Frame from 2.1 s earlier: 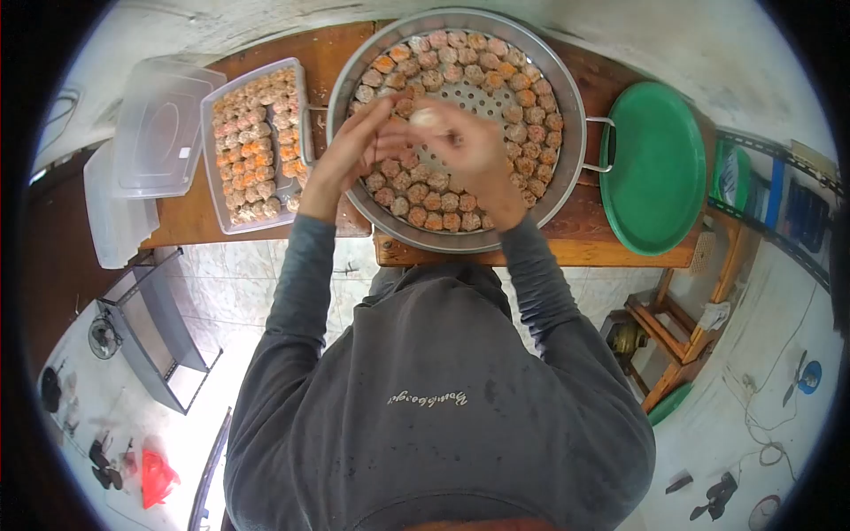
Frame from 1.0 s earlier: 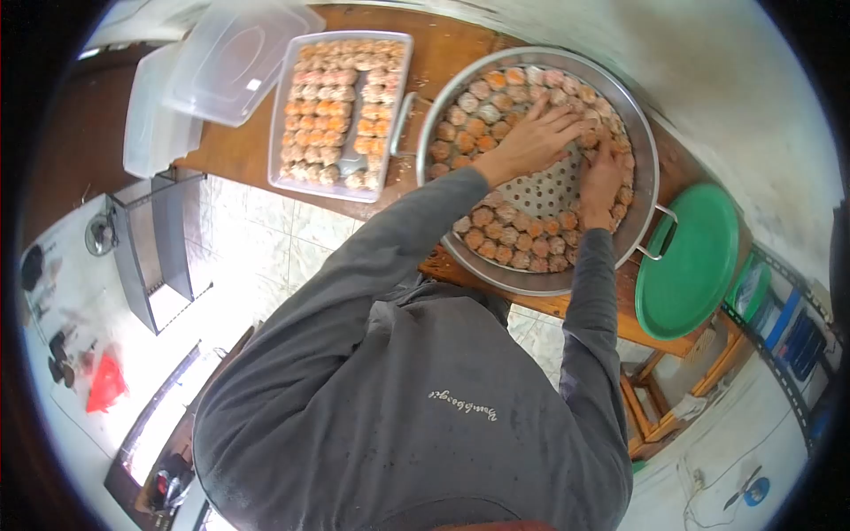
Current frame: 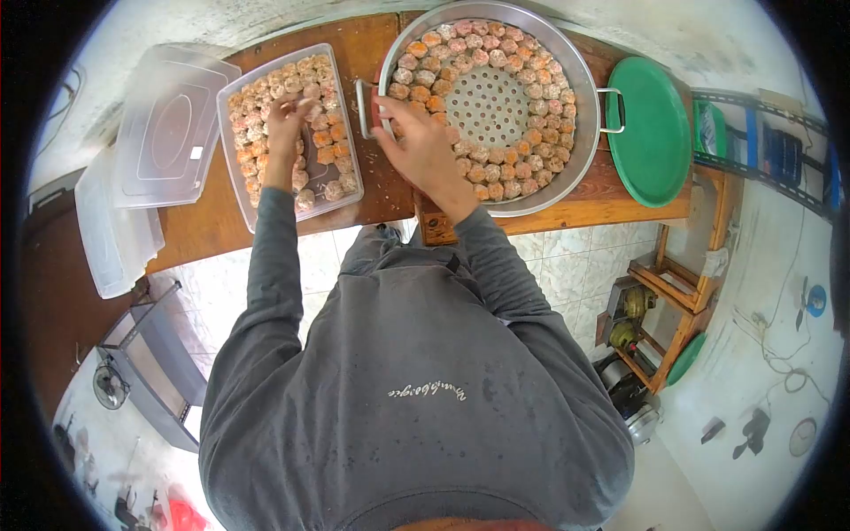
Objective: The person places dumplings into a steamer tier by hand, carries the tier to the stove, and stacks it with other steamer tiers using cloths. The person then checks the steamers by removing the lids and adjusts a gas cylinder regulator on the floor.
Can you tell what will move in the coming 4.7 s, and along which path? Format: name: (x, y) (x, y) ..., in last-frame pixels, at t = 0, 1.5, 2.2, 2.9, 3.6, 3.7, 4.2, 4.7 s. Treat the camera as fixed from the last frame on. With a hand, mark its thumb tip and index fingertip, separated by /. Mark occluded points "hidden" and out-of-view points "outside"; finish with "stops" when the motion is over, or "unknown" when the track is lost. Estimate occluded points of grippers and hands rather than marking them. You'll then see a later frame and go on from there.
pale dumpling: (288, 108) (455, 85) hidden hidden hidden hidden hidden hidden
pink-topped dumpling: hidden (303, 100) (492, 67) hidden hidden hidden hidden hidden
pale dumpling: hidden hidden hidden (291, 80) (342, 112) (383, 110) (519, 79) (500, 65)
left hand: (313, 105)/(303, 99) (318, 91)/(313, 95) (284, 85)/(301, 95) (275, 69)/(289, 73) (328, 118)/(336, 103) (362, 112)/(369, 98) (283, 78)/(290, 78) (269, 69)/(281, 69)
right hand: (380, 132)/(384, 101) (449, 94)/(450, 80) (490, 72)/(490, 55) (474, 98)/(499, 72) (487, 99)/(508, 67) (487, 100)/(510, 62) (514, 81)/(519, 69) (499, 75)/(513, 48)

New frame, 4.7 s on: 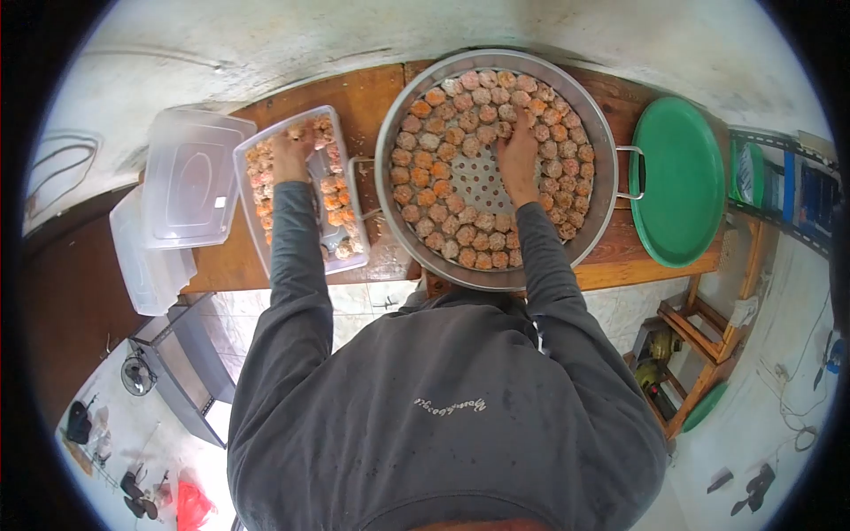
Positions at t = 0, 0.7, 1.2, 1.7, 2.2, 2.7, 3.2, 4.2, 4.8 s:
pale dumpling: (295, 133) (363, 228) (523, 141) hidden hidden hidden hidden hidden hidden
orange-topped dumpling: hidden hidden hidden (319, 218) (414, 199) (467, 165) stops
orange-topped dumpling: hidden hidden hidden hidden hidden (329, 224) (360, 211) hidden (461, 178)
pale dumpling: hidden hidden hidden hidden hidden hidden hidden (303, 187) (477, 195)
left hand: (279, 129)/(292, 126) (334, 207)/(349, 184) (336, 191)/(322, 186) (331, 217)/(323, 211) (312, 222)/(317, 209) (336, 218)/(333, 225) (330, 235)/(339, 223) (312, 181)/(311, 183) (344, 239)/(339, 234)
right hand: (504, 139)/(519, 108) (359, 255)/(356, 203) (520, 149)/(533, 126) (490, 153)/(505, 126) (419, 208)/(417, 191) (463, 170)/(484, 144) (359, 256)/(356, 220) (430, 199)/(445, 164) (470, 203)/(478, 186)

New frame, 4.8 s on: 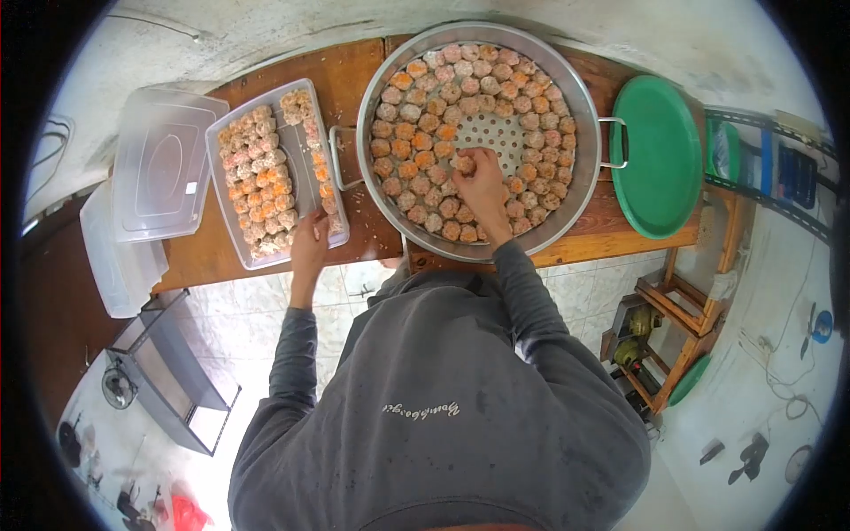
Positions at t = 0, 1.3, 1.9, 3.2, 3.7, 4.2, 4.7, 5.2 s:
pale dumpling: (320, 218) (468, 170) (472, 176) stops
pale dumpling: hidden (281, 115) (320, 137) hidden hidden hidden hidden hidden
pale dumpling: hidden hidden hidden (362, 167) (509, 167) hidden hidden hidden
pale dumpling: hidden hidden hidden hidden hidden (293, 169) (478, 168) (504, 156)
left hand: (323, 215)/(317, 211) (281, 108)/(293, 122) (308, 143)/(302, 140) (345, 163)/(342, 138) (304, 149)/(298, 153) (307, 171)/(296, 172) (305, 197)/(306, 190) (323, 176)/(318, 180)
right hand: (456, 171)/(463, 154) (465, 177)/(475, 158) (373, 197)/(387, 136) (448, 198)/(456, 158) (506, 168)/(511, 152) (470, 185)/(469, 153) (470, 178)/(472, 165) (503, 156)/(509, 146)

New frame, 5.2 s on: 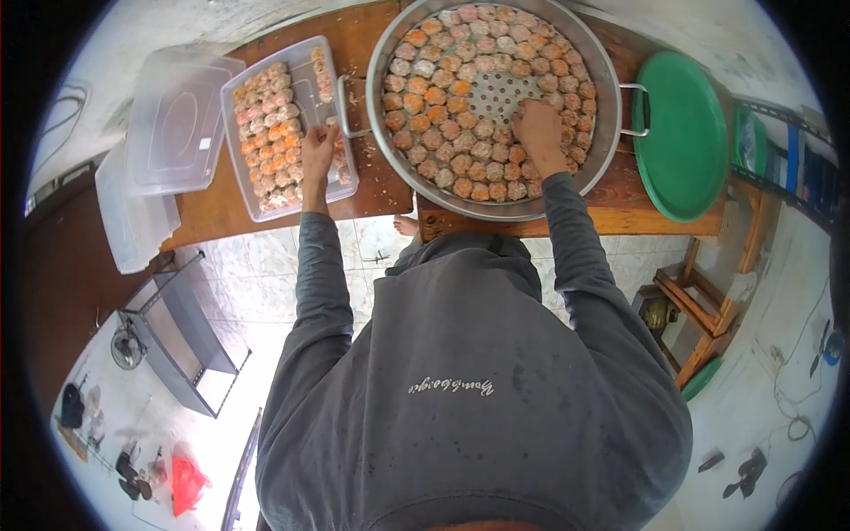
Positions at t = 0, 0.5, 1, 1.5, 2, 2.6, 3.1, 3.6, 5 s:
orange-topped dumpling: (329, 127) (362, 146) (536, 82) hidden hidden hidden hidden hidden hidden
orange-topped dumpling: hidden hidden (334, 146) (391, 185) (598, 126) (545, 71) hidden hidden hidden
left hand: (333, 127)/(328, 133) (322, 154)/(332, 139) (337, 136)/(334, 143) (385, 179)/(378, 152) (558, 92)/(555, 69) (523, 66)/(533, 50) (519, 117)/(519, 105) (528, 117)/(520, 100) (514, 147)/(513, 125)
right hand: (518, 114)/(525, 104) (371, 160)/(360, 132) (528, 94)/(531, 83) (420, 203)/(426, 144) (592, 129)/(602, 116) (546, 76)/(558, 49) (571, 81)/(586, 65) (554, 81)/(559, 78) (538, 107)/(542, 87)

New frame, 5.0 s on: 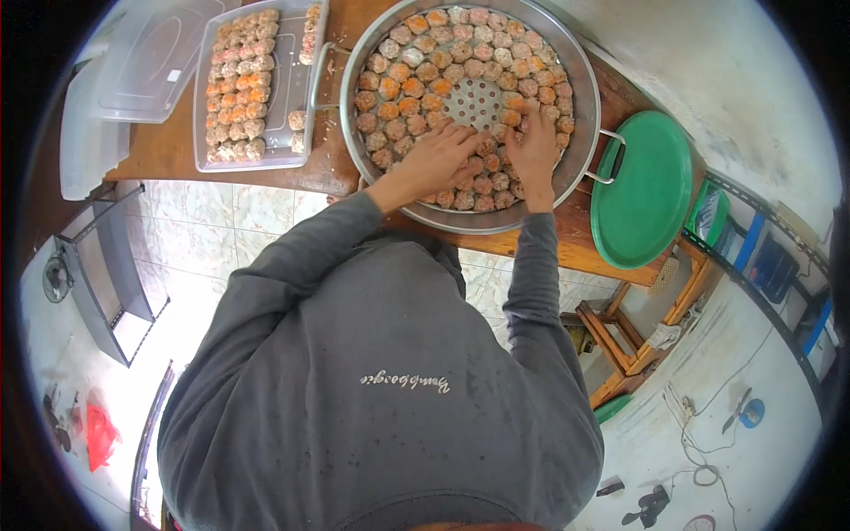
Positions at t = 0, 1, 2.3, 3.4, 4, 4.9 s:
pink-topped dumpling: (297, 119) (297, 124) (480, 89) hidden hidden hidden
left hand: (476, 162)/(483, 140) (294, 121)/(288, 127) (296, 46)/(286, 50) (288, 32)/(291, 30) (311, 22)/(303, 24) (307, 28)/(308, 42)
right hand: (513, 129)/(524, 111) (496, 128)/(511, 123) (475, 86)/(483, 82) (461, 81)/(479, 67) (473, 89)/(502, 65) (496, 105)/(514, 84)

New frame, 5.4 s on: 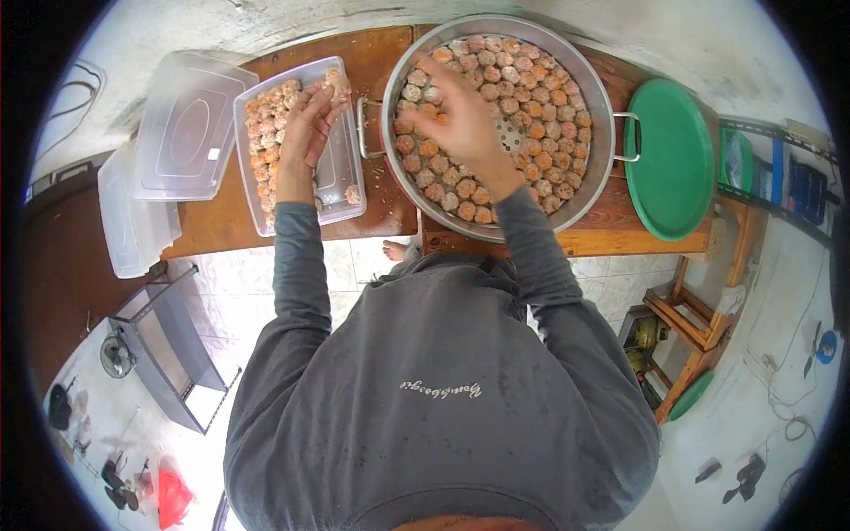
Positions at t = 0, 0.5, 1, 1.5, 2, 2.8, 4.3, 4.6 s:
pink-topped dumpling: (337, 82) (514, 123) (520, 129) hidden hidden hidden hidden hidden
pale dumpling: (332, 74) (332, 74) (327, 74) (384, 103) (500, 127) hidden hidden hidden
pale dumpling: (353, 194) (353, 194) (353, 194) (353, 194) (347, 190) (459, 133) hidden hidden
pale dumpling: hidden hidden hidden hidden hidden hidden (435, 157) (505, 124)
left hand: (327, 94)/(326, 87) (319, 70)/(319, 77) (329, 68)/(331, 72) (358, 98)/(372, 78) (357, 188)/(353, 180) (333, 141)/(338, 132) (401, 163)/(406, 151) (330, 142)/(322, 126)
right hand: (419, 112)/(434, 64) (507, 123)/(513, 112) (517, 132)/(539, 106) (387, 126)/(395, 79) (503, 141)/(500, 132) (455, 138)/(456, 121) (436, 169)/(437, 137) (504, 128)/(509, 113)

